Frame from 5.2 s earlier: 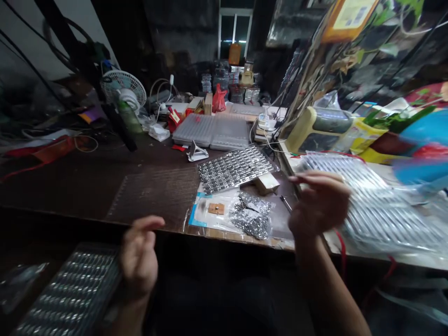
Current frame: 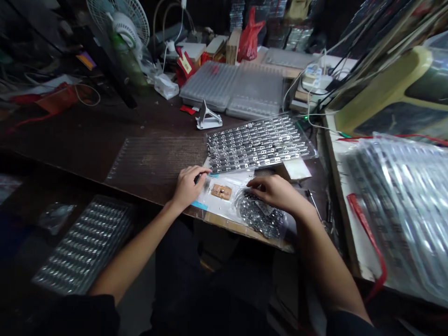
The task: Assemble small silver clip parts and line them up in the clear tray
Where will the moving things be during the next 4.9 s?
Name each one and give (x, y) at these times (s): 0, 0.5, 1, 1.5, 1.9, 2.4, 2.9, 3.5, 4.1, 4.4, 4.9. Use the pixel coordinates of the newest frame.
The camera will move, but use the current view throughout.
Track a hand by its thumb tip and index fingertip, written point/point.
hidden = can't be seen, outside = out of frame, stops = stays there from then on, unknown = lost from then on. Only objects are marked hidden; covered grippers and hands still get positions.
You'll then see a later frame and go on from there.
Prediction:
small silver clip: hidden (206, 172) (211, 172) (217, 189) (217, 191) (208, 185) (218, 186) (226, 190) (197, 179) (188, 176) (172, 176)
left hand: (206, 174)/(211, 173) (212, 173)/(215, 169) (212, 173)/(214, 173) (220, 189)/(219, 186) (221, 191)/(223, 189) (216, 185)/(215, 184) (220, 187)/(222, 183) (229, 192)/(230, 188) (200, 179)/(201, 174) (189, 175)/(191, 173) (175, 175)/(178, 171)
right hand: (252, 190)/(248, 188) (252, 197)/(248, 193) (254, 195)/(250, 195) (248, 183)/(246, 184) (230, 186)/(225, 187) (225, 189)/(220, 190) (230, 190)/(226, 185) (248, 193)/(246, 195) (226, 190)/(220, 190) (224, 194)/(220, 195) (247, 194)/(245, 190)

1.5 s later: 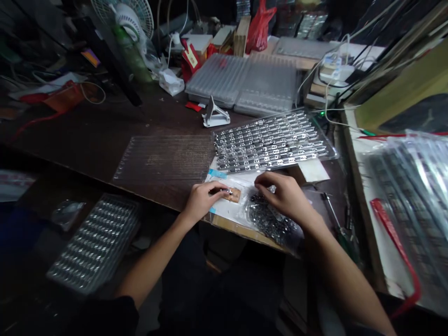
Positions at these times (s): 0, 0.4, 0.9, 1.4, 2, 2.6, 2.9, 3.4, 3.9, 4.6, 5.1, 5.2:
small silver clip: (225, 191) (225, 193) (217, 187) (226, 189) (234, 192) (205, 181) (195, 177) (178, 177) (174, 176) stops
small silver clip: hidden hidden hidden hidden hidden hidden hidden hidden (226, 169) (224, 188) stops
left hand: (228, 191)/(227, 188) (229, 193)/(231, 191) (223, 188)/(223, 187) (228, 190)/(230, 185) (237, 194)/(239, 190) (207, 180)/(208, 175) (195, 176)/(197, 174) (180, 176)/(183, 171) (231, 170)/(231, 169) (223, 188)/(226, 185) (228, 195)/(227, 195) (225, 192)/(225, 194)
right hand: (259, 186)/(257, 187) (239, 189)/(233, 189) (233, 191)/(228, 192) (239, 192)/(234, 187) (257, 196)/(256, 198) (234, 192)/(227, 192) (232, 197)/(227, 197) (257, 197)/(255, 193) (258, 198)/(256, 198) (251, 197)/(250, 199) (242, 191)/(235, 192) (242, 192)/(234, 193)

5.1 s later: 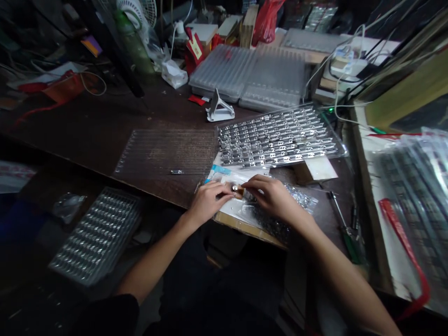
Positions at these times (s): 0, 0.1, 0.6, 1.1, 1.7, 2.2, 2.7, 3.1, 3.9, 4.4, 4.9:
small silver clip: (232, 189) (229, 187) (200, 160) (215, 177) (231, 186) stops
green-handled screwdriver: (345, 229) (345, 229) (345, 229) (345, 229) (345, 229) (345, 229) (323, 228) (306, 228) (256, 213) (255, 213) (261, 203)
left hand: (233, 192)/(232, 192) (230, 188)/(229, 190) (200, 163)/(203, 154) (220, 178)/(216, 174) (231, 188)/(232, 181) (233, 185)/(233, 181) (234, 189)/(234, 184) (233, 189)/(235, 185) (235, 191)/(237, 187) (235, 192)/(236, 187) (236, 191)/(233, 189)
right hand: (248, 187)/(239, 188) (247, 188)/(239, 189) (246, 188)/(240, 189) (246, 188)/(239, 189) (249, 189)/(240, 190) (255, 195)/(245, 193) unknown

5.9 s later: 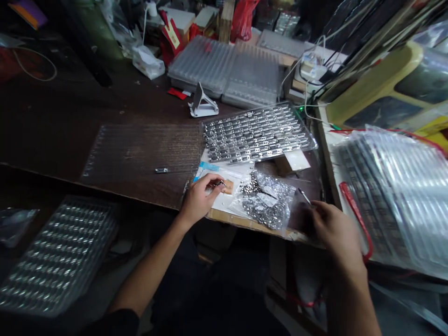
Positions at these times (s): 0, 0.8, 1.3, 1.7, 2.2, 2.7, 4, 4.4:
small silver clip: (218, 182) (219, 183) (220, 182) (215, 179) (219, 184) (229, 184) (221, 185) (216, 181)
green-handled screwdriver: (314, 210) (324, 217) stops
left hand: (222, 185)/(222, 182) (221, 185)/(222, 181) (222, 185)/(223, 181) (218, 180)/(219, 177) (221, 183)/(221, 180) (232, 186)/(232, 182) (223, 186)/(225, 184) (218, 181)/(217, 177)
right hand: (310, 206)/(307, 201) (244, 183)/(242, 182) (241, 184)/(239, 184) (228, 184)/(221, 185) (237, 183)/(232, 179) (241, 185)/(242, 187) (235, 180)/(228, 180) (226, 185)/(219, 185)

